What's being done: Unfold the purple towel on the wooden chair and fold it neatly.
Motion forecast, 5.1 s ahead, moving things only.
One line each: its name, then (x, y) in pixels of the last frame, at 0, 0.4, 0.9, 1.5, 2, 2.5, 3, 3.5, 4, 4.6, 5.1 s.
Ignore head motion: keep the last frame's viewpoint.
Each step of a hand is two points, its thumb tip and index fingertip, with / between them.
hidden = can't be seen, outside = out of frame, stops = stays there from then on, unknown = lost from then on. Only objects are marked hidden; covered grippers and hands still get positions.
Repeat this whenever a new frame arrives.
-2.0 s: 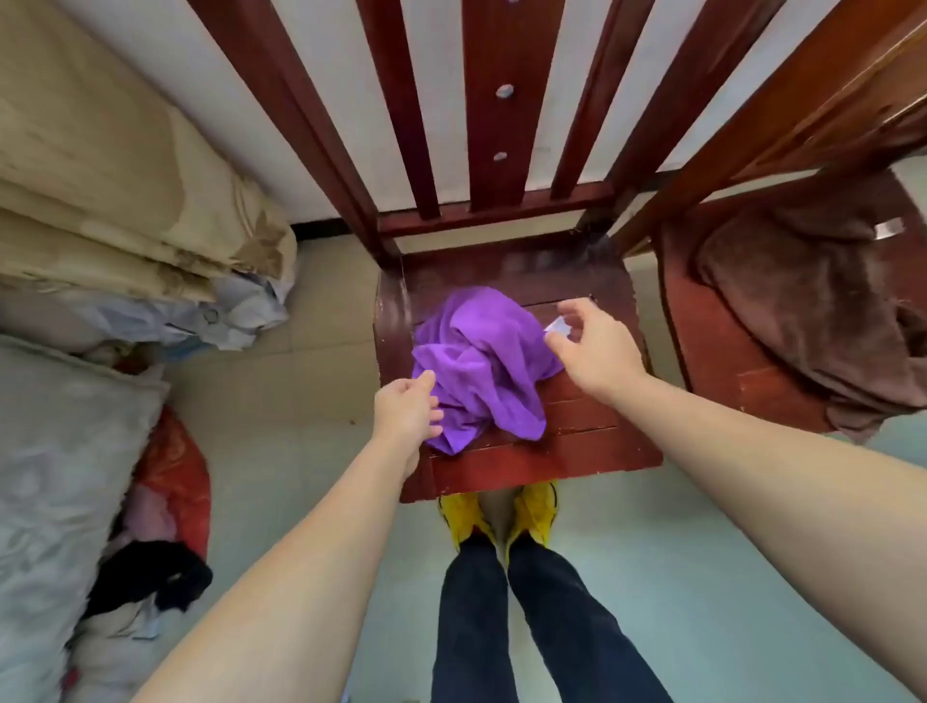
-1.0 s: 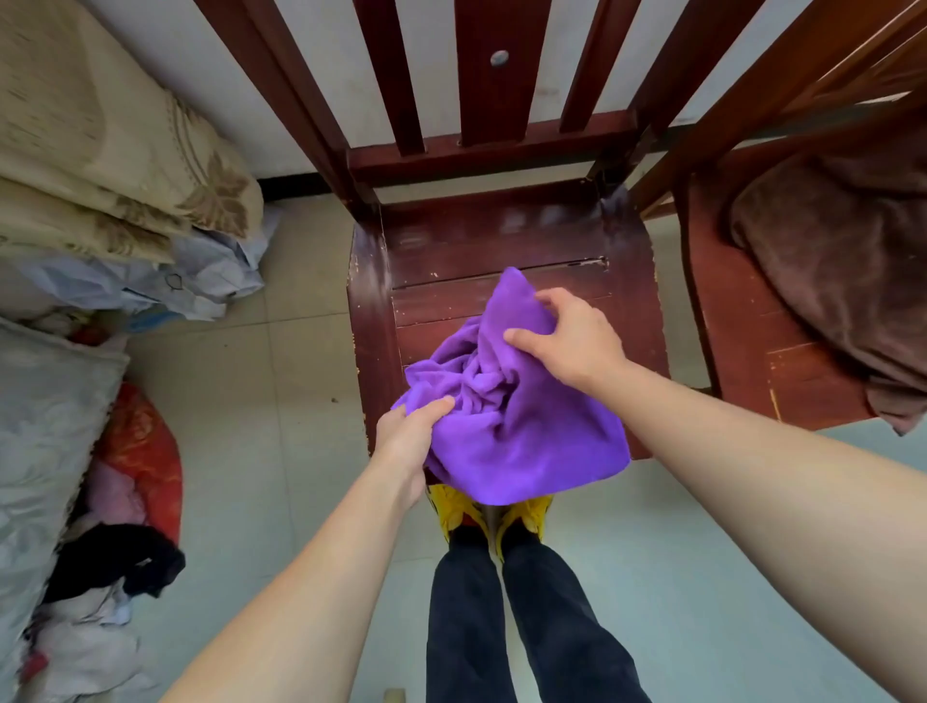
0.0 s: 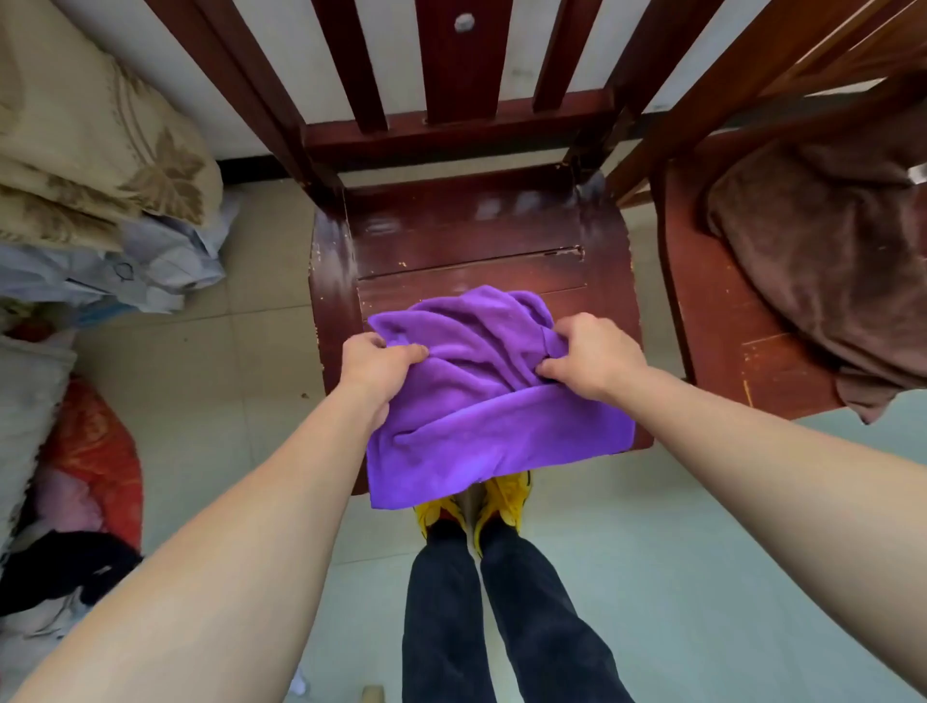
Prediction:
purple towel: (490, 394) (492, 331) (502, 342) (486, 339) (477, 316) (492, 354) (508, 301) (502, 298) (501, 359) (506, 353) (497, 332)
left hand: (428, 347)/(404, 346) (324, 350)/(332, 327) (378, 295)/(382, 332) (337, 296)/(359, 246) (379, 344)/(331, 338) (425, 469)/(403, 475) (381, 313)/(390, 313) (421, 356)/(359, 319) (358, 328)/(354, 334) (430, 311)/(411, 295) (390, 287)/(375, 299)
right hand: (534, 367)/(550, 355) (640, 214)/(616, 196) (622, 290)/(638, 280) (617, 261)/(610, 247) (584, 310)/(632, 298) (593, 415)/(603, 429) (621, 307)/(616, 308) (566, 344)/(610, 310) (639, 319)/(639, 310) (618, 269)/(630, 267) (620, 261)/(638, 259)

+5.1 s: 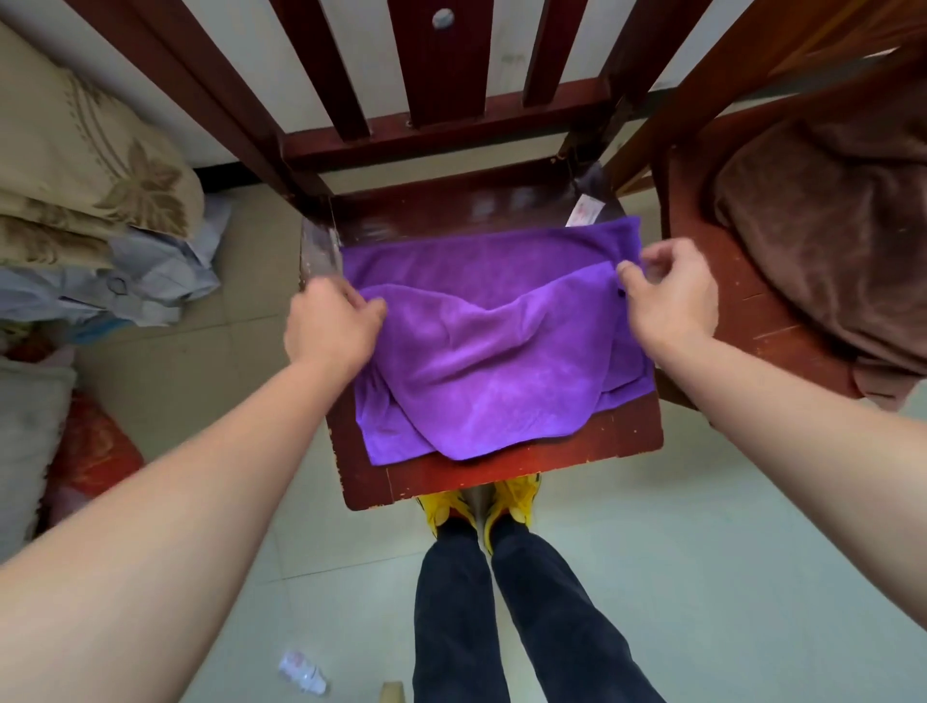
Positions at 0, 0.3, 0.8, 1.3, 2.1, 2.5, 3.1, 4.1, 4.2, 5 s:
purple towel: (495, 341) (492, 344) (504, 346) (482, 339) (520, 405) (524, 531) (552, 669) (549, 451) (534, 427) (503, 357)
left hand: (382, 299)/(366, 312) (413, 403)/(400, 414) (400, 313)/(399, 316) (387, 391)/(387, 378) (358, 501)/(347, 535) (376, 695)/(364, 682) outside (342, 438)/(340, 437) (354, 414)/(340, 387) (354, 264)/(351, 252)
right hand: (622, 260)/(641, 257) (590, 356)/(610, 374) (618, 266)/(605, 280) (520, 265)/(520, 277) (637, 443)/(642, 440) (679, 607)/(682, 577) outside (768, 404)/(746, 368) (732, 368)/(709, 332) (618, 227)/(621, 211)

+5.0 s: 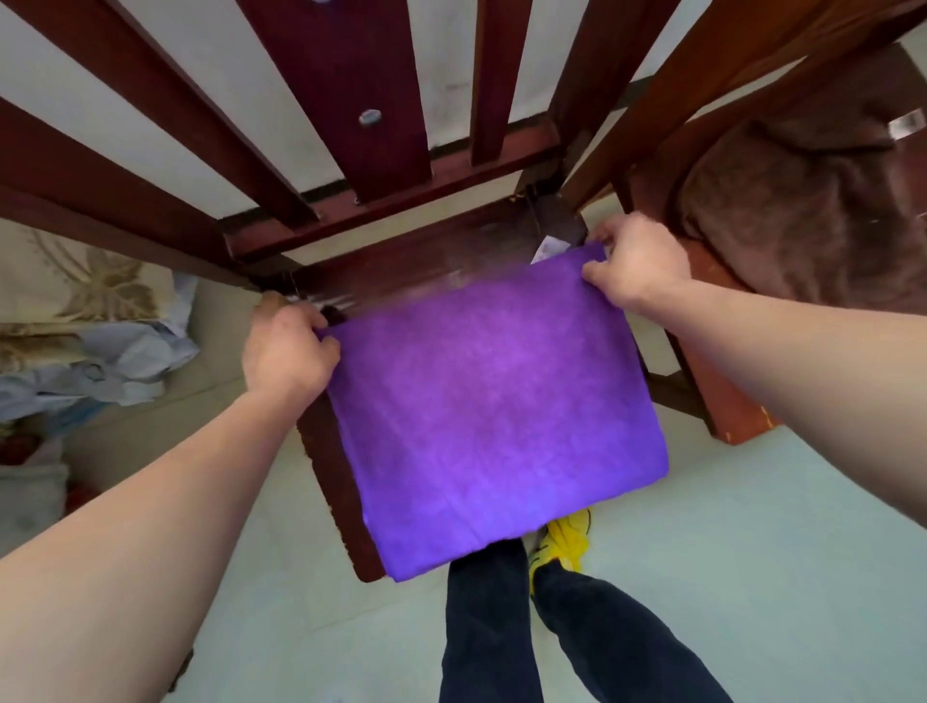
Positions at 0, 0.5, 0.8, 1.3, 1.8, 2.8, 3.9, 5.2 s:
purple towel: (492, 409) (495, 425) (494, 421) (482, 408) (481, 401) (513, 470) (482, 405) (497, 395)
left hand: (326, 339)/(322, 325) (345, 369)/(343, 355) (321, 363)/(299, 352) (305, 364)/(300, 351) (382, 566)/(366, 581) (417, 651)/(412, 638) (390, 391)/(383, 373) (427, 484)/(410, 377)
right hand: (588, 261)/(589, 242) (574, 300)/(579, 290) (581, 275)/(603, 263) (595, 272)/(593, 251) (659, 472)/(672, 460) (700, 536)/(692, 532) (543, 334)/(540, 316) (599, 366)/(641, 365)

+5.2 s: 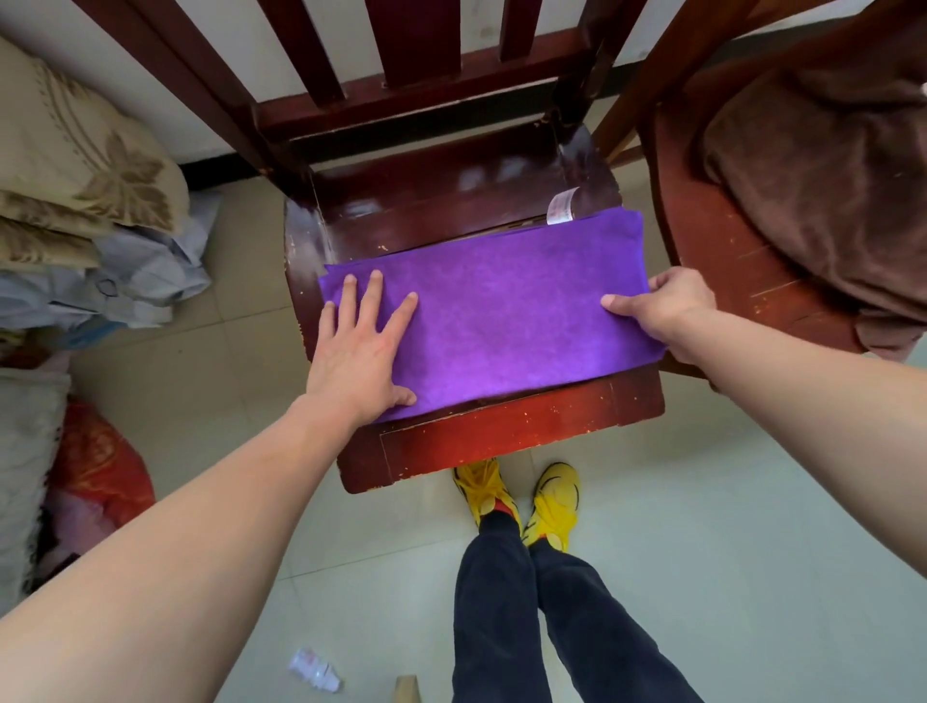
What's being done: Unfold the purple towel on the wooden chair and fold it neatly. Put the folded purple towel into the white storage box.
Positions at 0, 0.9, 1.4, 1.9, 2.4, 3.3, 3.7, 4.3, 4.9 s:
purple towel: (492, 315) (464, 333) (426, 343) (436, 343) (440, 344) (468, 355) (451, 362) (456, 358) (467, 400)
left hand: (416, 399)/(408, 288) (343, 372)/(328, 336) (262, 406)/(260, 388) (395, 423)/(374, 309) (398, 419)/(375, 308) (444, 300)/(433, 288) (413, 297)/(415, 274) (439, 320)/(423, 303) (425, 384)/(433, 351)
right hand: (597, 294)/(638, 296) (506, 316)/(527, 277) (358, 404)/(374, 370) (483, 231)/(473, 221) (518, 338)/(538, 335) (528, 429)/(508, 368) (493, 466)/(462, 429) (441, 436)/(456, 430) (506, 438)/(520, 402)

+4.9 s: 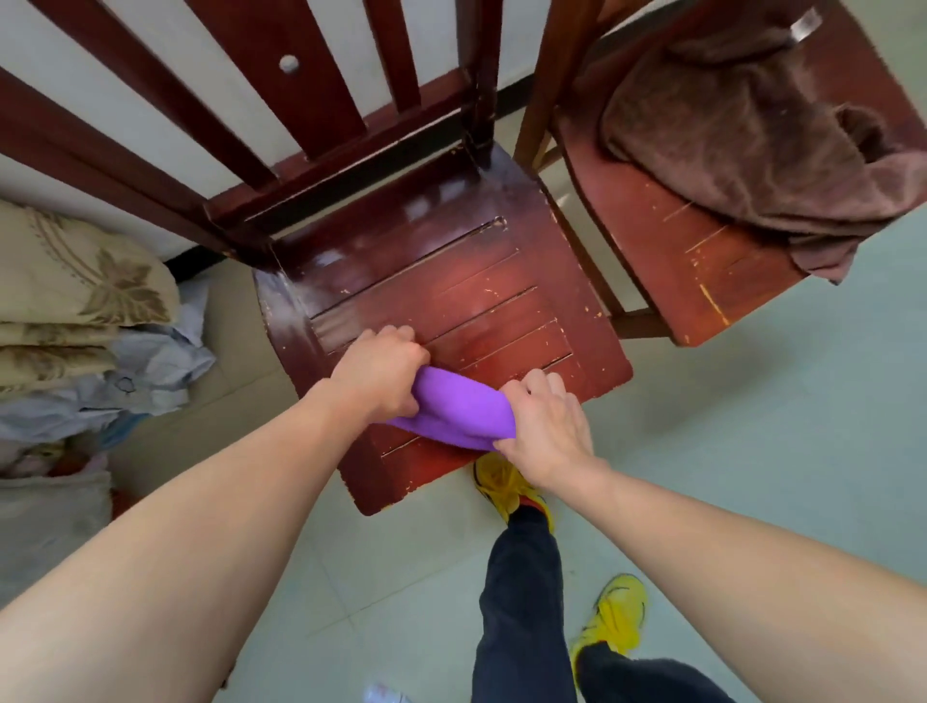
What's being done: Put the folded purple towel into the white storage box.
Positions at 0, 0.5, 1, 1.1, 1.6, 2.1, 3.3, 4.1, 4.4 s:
purple towel: (456, 406) outside hidden hidden hidden hidden hidden hidden hidden
left hand: (414, 399)/(417, 369) (843, 595)/(871, 548) unknown
right hand: (499, 433)/(506, 398) outside unknown

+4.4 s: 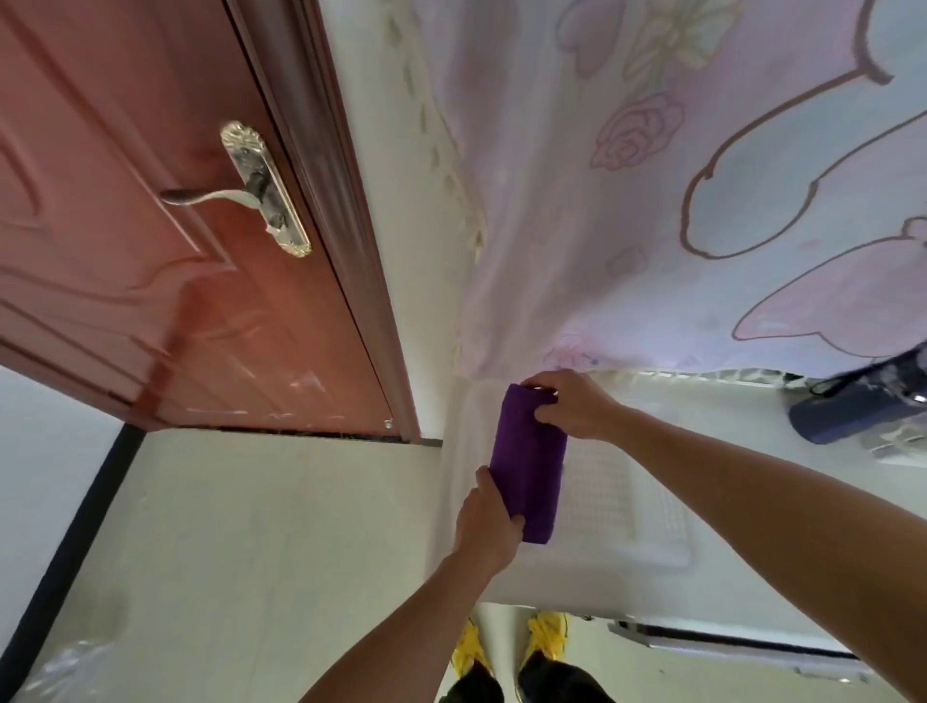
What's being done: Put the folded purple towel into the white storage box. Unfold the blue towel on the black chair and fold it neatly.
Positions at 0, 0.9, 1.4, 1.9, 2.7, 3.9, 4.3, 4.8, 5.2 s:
purple towel: (529, 462) (504, 479) (523, 508) (542, 572) hidden hidden hidden hidden hidden
left hand: (518, 513)/(497, 474) (537, 555)/(517, 539) (468, 584)/(458, 555) outside unknown
right hand: (540, 413)/(520, 388) (528, 454)/(491, 428) (506, 420)/(481, 413) outside unknown

